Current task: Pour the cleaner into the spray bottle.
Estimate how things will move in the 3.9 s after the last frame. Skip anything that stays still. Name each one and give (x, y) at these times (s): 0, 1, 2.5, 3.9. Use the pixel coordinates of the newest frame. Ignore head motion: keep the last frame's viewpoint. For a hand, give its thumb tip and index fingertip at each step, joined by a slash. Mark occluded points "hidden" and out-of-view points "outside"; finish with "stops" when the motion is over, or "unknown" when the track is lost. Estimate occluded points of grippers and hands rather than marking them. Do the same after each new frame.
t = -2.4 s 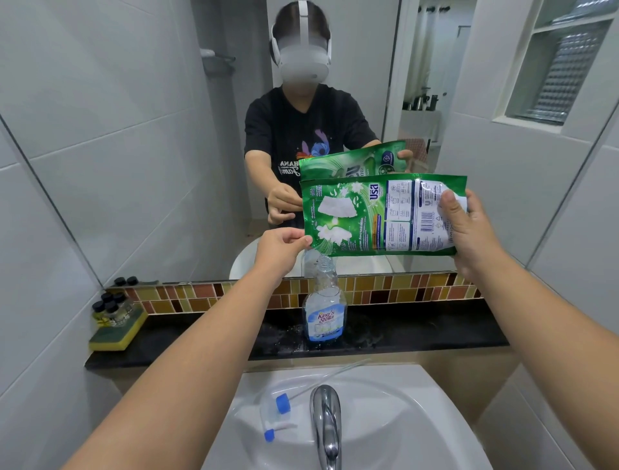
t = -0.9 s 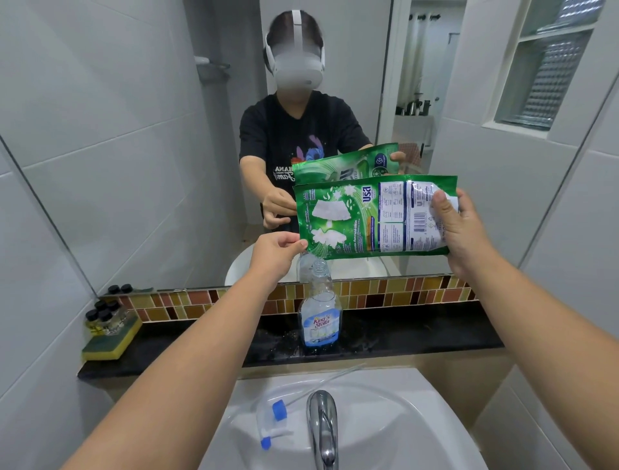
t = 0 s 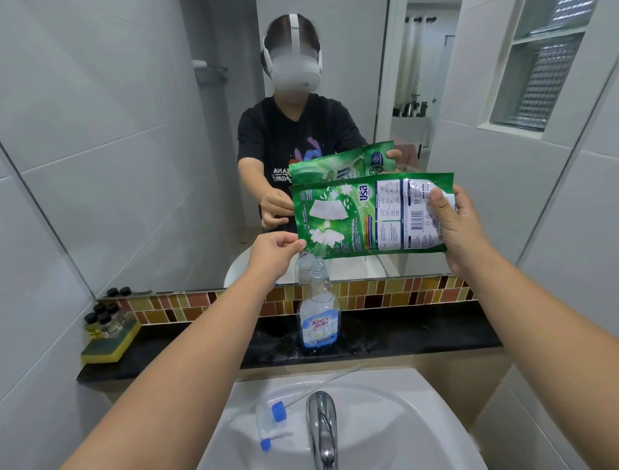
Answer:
green refill pouch: (373, 215) (378, 224) (391, 260) (424, 291)
left hand: (303, 240)/(303, 241) (306, 244)/(307, 243) (322, 233)/(320, 231) (413, 236)/(412, 237)
right hand: (432, 186)/(430, 187) (436, 198)/(433, 199) (450, 276)/(447, 275) (436, 331)/(432, 326)

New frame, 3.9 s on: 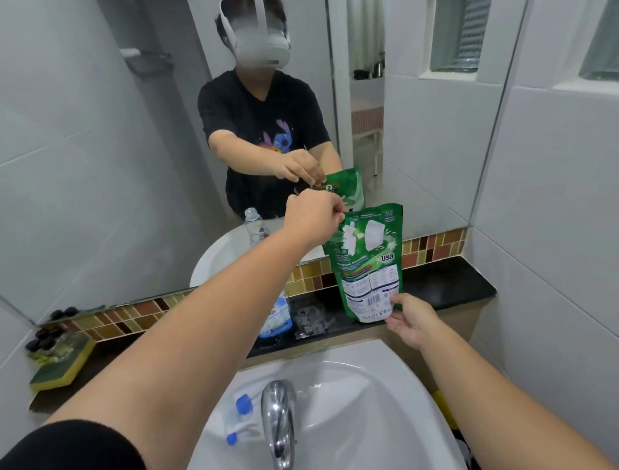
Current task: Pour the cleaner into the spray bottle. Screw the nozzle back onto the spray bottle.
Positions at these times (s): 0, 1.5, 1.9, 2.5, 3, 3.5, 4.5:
green refill pouch: (368, 264) (338, 262) stops
clear spray bottle with blue label: (277, 315) (277, 315) (277, 315) (277, 315) (277, 315) (277, 315) (262, 304)
white and blue spray nozzle: (236, 417) (230, 414) (238, 412) (235, 402) (222, 323) (227, 208) (228, 163)
left hand: (342, 208)/(343, 210) (231, 415)/(231, 394) (243, 418)/(235, 394) (238, 408)/(236, 389) (210, 343)/(206, 288) (192, 266)/(159, 220) (261, 276)/(248, 251)
right hand: (389, 300)/(385, 296) (283, 365)/(284, 363) (288, 363)/(282, 359) (287, 365)/(279, 354) (219, 345)/(221, 319) (230, 234)/(237, 211) (219, 186)/(232, 176)

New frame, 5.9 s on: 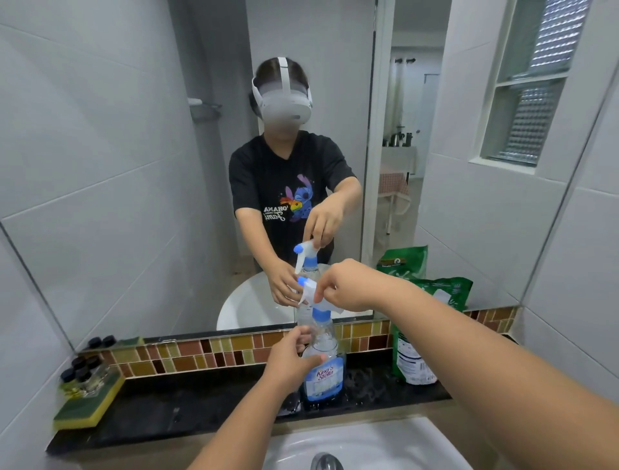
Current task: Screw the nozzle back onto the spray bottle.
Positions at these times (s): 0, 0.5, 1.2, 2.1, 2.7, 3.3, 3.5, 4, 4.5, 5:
clear spray bottle with blue label: (324, 366) (325, 364) (325, 368) (324, 367) (327, 365) (330, 363) (332, 362) (333, 362) (327, 367) (265, 362)
white and blue spray nozzle: (315, 295) (319, 302) (322, 306) (324, 302) (320, 304) (314, 303) (312, 298) (311, 296) (312, 306) (246, 290)
left hand: (326, 355)/(317, 329) (329, 354)/(322, 330) (330, 350)/(323, 323) (329, 352)/(322, 324) (328, 354)/(319, 326) (342, 337)/(329, 326) (343, 337)/(326, 325) (344, 338)/(325, 326) (336, 342)/(323, 330) (270, 353)/(251, 321)
right hand: (323, 289)/(312, 301) (315, 303)/(311, 290) (327, 290)/(312, 287) (309, 297)/(316, 282) (317, 309)/(316, 294) (315, 303)/(318, 289) (311, 301)/(319, 292) (315, 294)/(326, 294) (313, 324)/(318, 299) (247, 313)/(255, 293)

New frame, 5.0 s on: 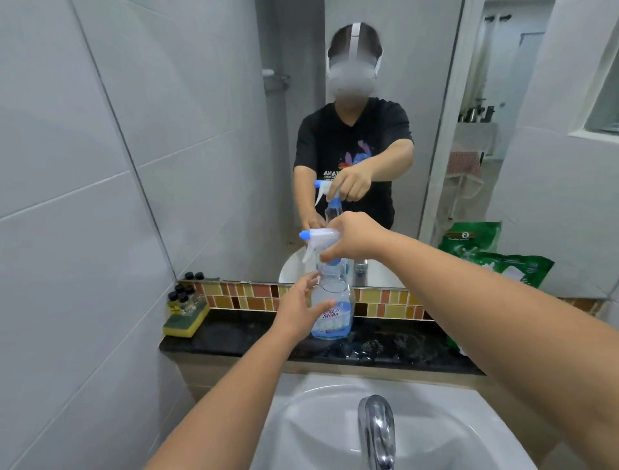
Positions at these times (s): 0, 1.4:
clear spray bottle with blue label: (333, 303) (214, 293)
white and blue spray nozzle: (320, 240) (197, 240)
left hand: (335, 299)/(319, 271) (209, 292)/(202, 276)
right hand: (321, 260)/(327, 245) (199, 252)/(205, 233)

